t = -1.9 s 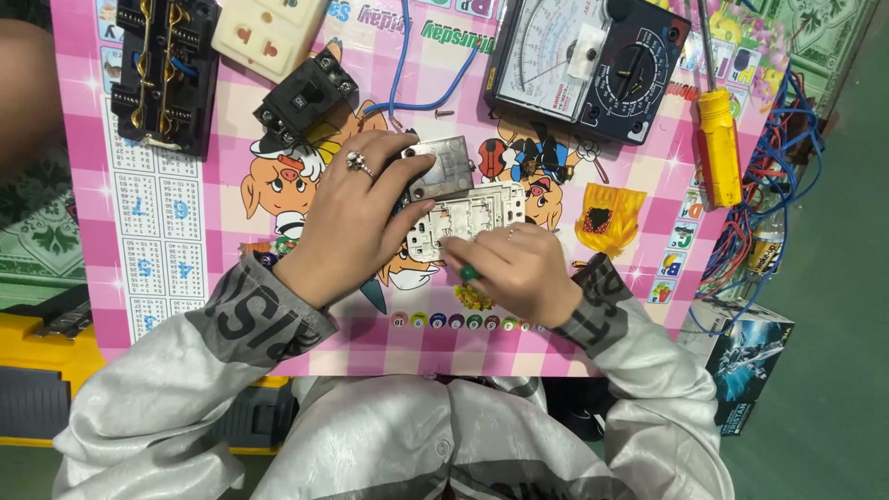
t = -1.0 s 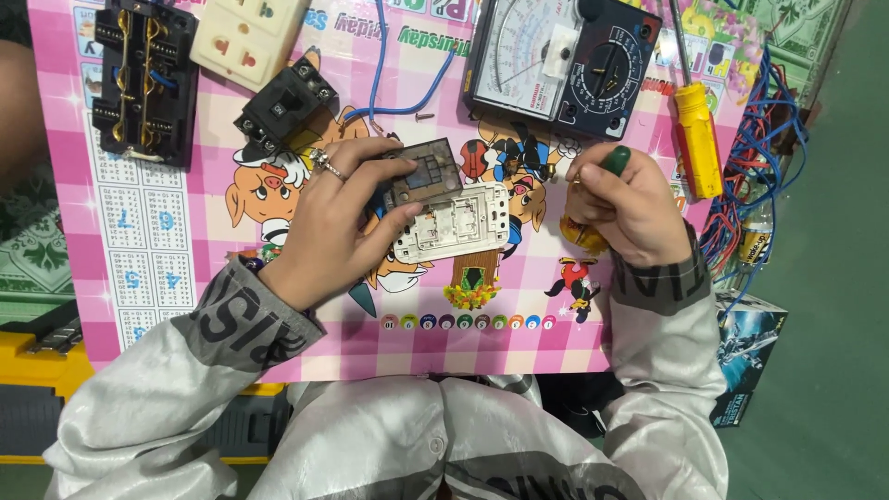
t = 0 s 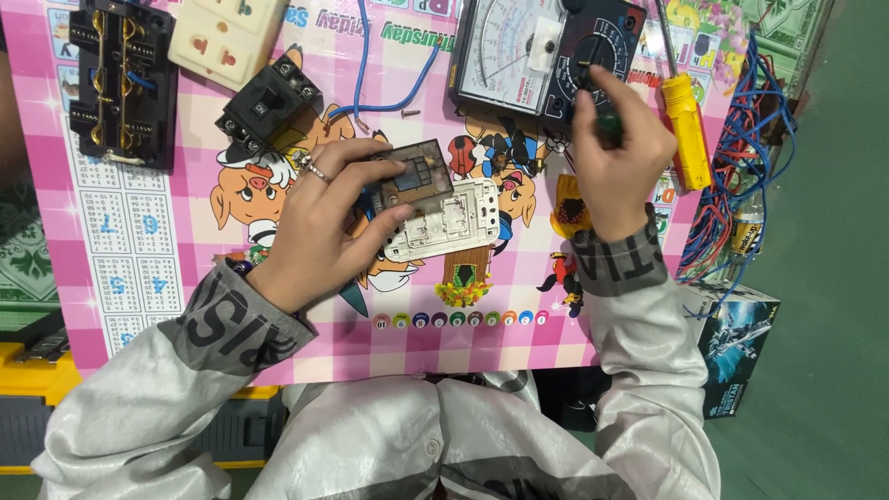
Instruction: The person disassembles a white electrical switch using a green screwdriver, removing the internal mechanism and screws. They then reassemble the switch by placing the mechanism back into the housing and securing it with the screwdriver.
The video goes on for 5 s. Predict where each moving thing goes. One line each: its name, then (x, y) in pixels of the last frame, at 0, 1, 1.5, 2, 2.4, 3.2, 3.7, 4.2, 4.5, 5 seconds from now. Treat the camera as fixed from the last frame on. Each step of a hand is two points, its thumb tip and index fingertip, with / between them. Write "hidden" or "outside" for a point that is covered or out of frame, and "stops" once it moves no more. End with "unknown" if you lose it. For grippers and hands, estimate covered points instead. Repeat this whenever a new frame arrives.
green-handled screwdriver: (607, 128) (599, 220) (571, 274) (539, 288) (616, 218) (539, 248) (538, 246) (531, 248) (511, 232) (498, 225)
translucent brown switch mechanism cover: (413, 176) (429, 221) (433, 230) (435, 238) (435, 218) (435, 226) stops
left hand: (405, 207)/(397, 167) (394, 214)/(435, 213) (402, 228)/(448, 228) (407, 235)/(448, 242) (430, 250)/(431, 201) (432, 247)/(438, 213) stops
right hand: (582, 97)/(593, 74) (639, 223)/(612, 211) (614, 307)/(592, 285) (559, 329)/(550, 301) (662, 231)/(640, 218) (562, 257)/(551, 248) (561, 258)/(551, 247) (507, 255)/(514, 245) (517, 232)/(526, 237) (506, 227)/(521, 244)

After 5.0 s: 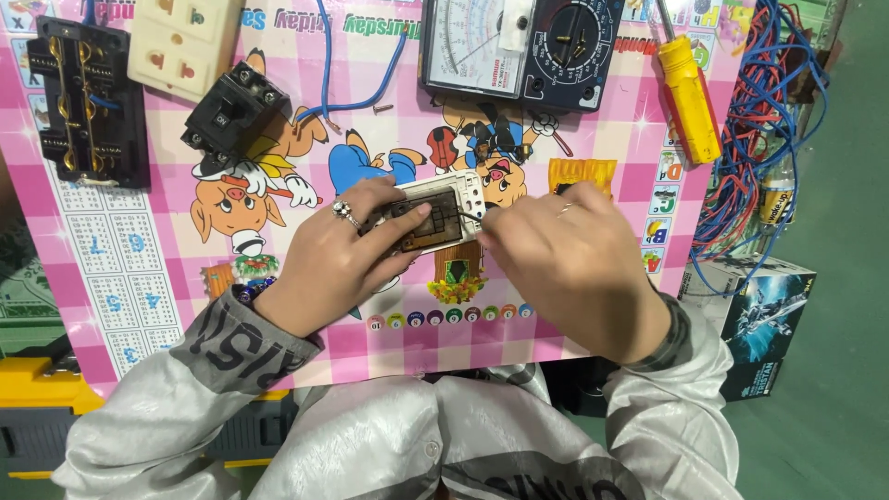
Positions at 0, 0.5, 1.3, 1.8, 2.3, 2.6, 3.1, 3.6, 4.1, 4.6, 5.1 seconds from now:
green-handled screwdriver: (479, 221) (475, 219) (491, 224) (485, 225) (496, 229) (490, 226) (500, 227) (486, 226) (486, 221) (484, 225) (480, 225)
right hand: (487, 222)/(505, 239) (505, 228)/(491, 226) (478, 231)/(521, 229) (514, 238)/(499, 224) (481, 256)/(521, 230) (486, 234)/(503, 226) (495, 226)/(508, 227) (492, 230)/(504, 231) (513, 224)/(498, 218) (498, 219)/(506, 236) (513, 225)/(496, 233)

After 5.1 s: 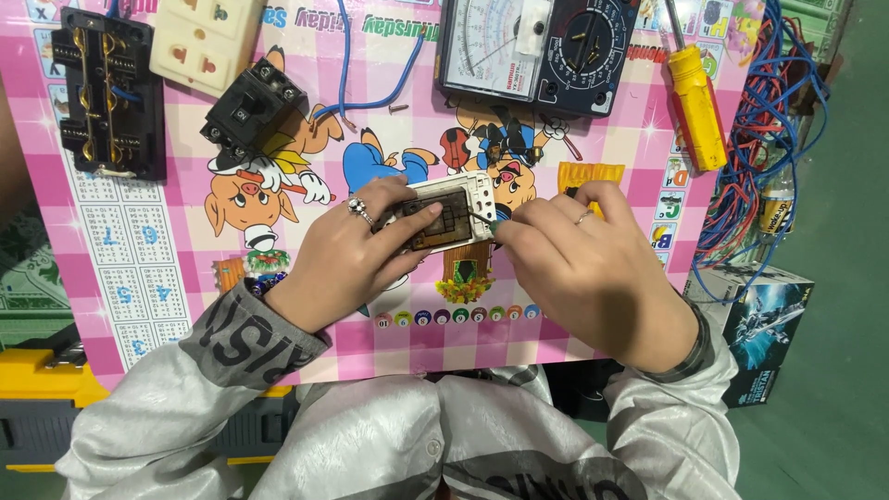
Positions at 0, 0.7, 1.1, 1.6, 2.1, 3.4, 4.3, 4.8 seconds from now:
green-handled screwdriver: (493, 225) (497, 229) (502, 231) (500, 226) (498, 229) (500, 229) (501, 228) (531, 234)
right hand: (526, 225)/(508, 233) (519, 234)/(512, 237) (521, 235)/(516, 228) (507, 228)/(520, 231) (525, 232)/(514, 230) (519, 229)/(522, 234) (512, 231)/(514, 230) (517, 237)/(533, 234)

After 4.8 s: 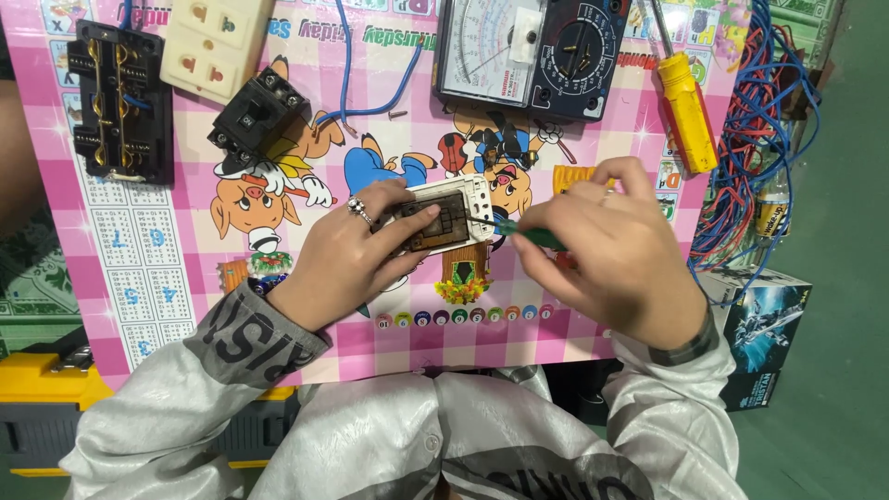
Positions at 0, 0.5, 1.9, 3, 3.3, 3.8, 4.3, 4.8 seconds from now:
green-handled screwdriver: (525, 233) (514, 226) (500, 226) (511, 240) (580, 215) (500, 225) (494, 216) (488, 226)
right hand: (512, 236)/(526, 234) (511, 224)/(521, 223) (497, 228)/(515, 225) (504, 247)/(504, 236) (554, 216)/(550, 212) (475, 218)/(474, 215) (481, 206)/(476, 199) (473, 216)/(470, 208)

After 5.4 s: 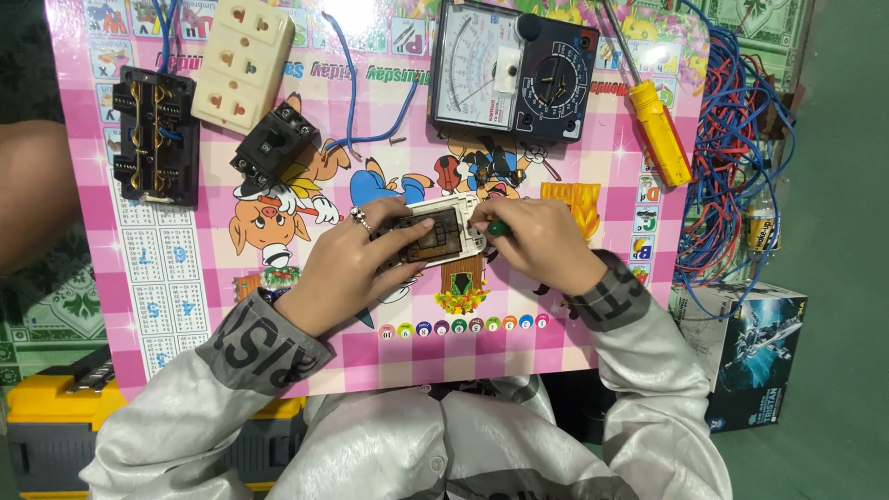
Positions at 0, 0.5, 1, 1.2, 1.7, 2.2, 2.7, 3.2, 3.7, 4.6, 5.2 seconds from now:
green-handled screwdriver: (496, 228) (487, 245) (473, 229) (476, 226) (489, 242) (478, 226) (604, 140) (605, 138) (525, 212) (559, 215) (549, 201)
translucent brown switch mechanism cover: (428, 235) (427, 235) (428, 236) (427, 234) (426, 235) (426, 235) (428, 234) (429, 233) (414, 217) (461, 263) (445, 267)
white switch housing: (433, 231) (432, 231) (433, 232) (433, 230) (432, 231) (432, 231) (434, 230) (434, 229) (432, 233) (428, 228) (406, 199)
left hand: (418, 260)/(427, 229) (419, 260)/(428, 229) (418, 261)/(426, 230) (417, 261)/(426, 230) (415, 260)/(426, 230) (417, 261)/(427, 228) (416, 259)/(425, 229) (420, 259)/(427, 222) (410, 237)/(408, 199) (441, 271)/(462, 260) (420, 265)/(456, 242)
right hand: (479, 226)/(478, 218) (464, 235)/(465, 235) (476, 226)/(463, 217) (478, 227)/(467, 217) (467, 233)/(469, 234) (469, 226)/(462, 219) (572, 113)/(572, 108) (579, 118)/(597, 87) (522, 214)/(513, 194) (490, 257)/(494, 252) (533, 200)/(540, 185)

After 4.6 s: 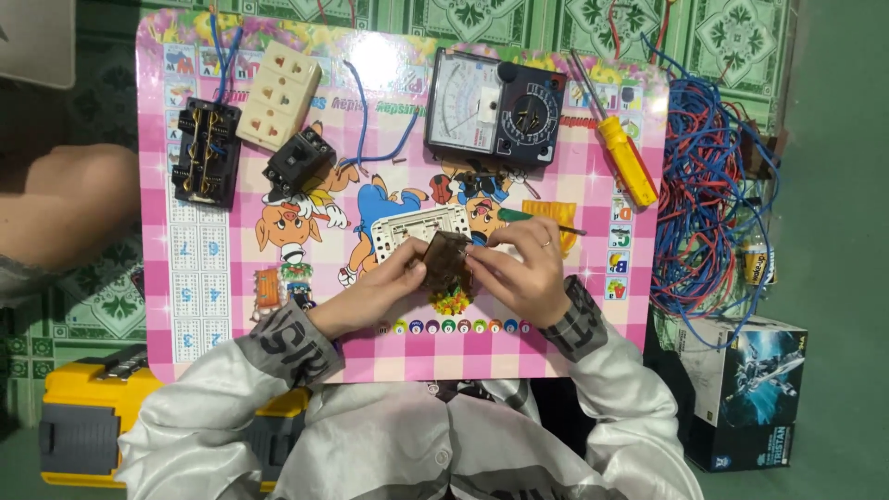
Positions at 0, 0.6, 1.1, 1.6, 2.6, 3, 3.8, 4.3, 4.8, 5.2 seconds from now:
green-handled screwdriver: (528, 219) (526, 212) (523, 253) (525, 250) (501, 300) (502, 299) (458, 329) (509, 310) (512, 280) (505, 256)
translucent brown switch mechanism cover: (444, 260) (431, 264) (432, 270) (432, 270) (428, 270) (425, 272) (428, 285) (425, 277) stops
white switch housing: (421, 235) (402, 209) stops
left hand: (426, 265)/(448, 261) (408, 258)/(443, 245) (417, 273)/(441, 246) (420, 269)/(446, 245) (419, 271)/(449, 279) (417, 263)/(431, 297) (420, 271)/(449, 285) (411, 258)/(434, 293) (410, 258)/(423, 299) (412, 250)/(426, 288)
right hand: (470, 255)/(472, 250) (512, 211)/(518, 199) (555, 237)/(547, 227) (533, 246)/(535, 233) (507, 335)/(498, 316) (496, 317)/(488, 305) (443, 363)/(458, 347) (518, 338)/(511, 313) (535, 281)/(525, 276) (539, 242)/(518, 243)

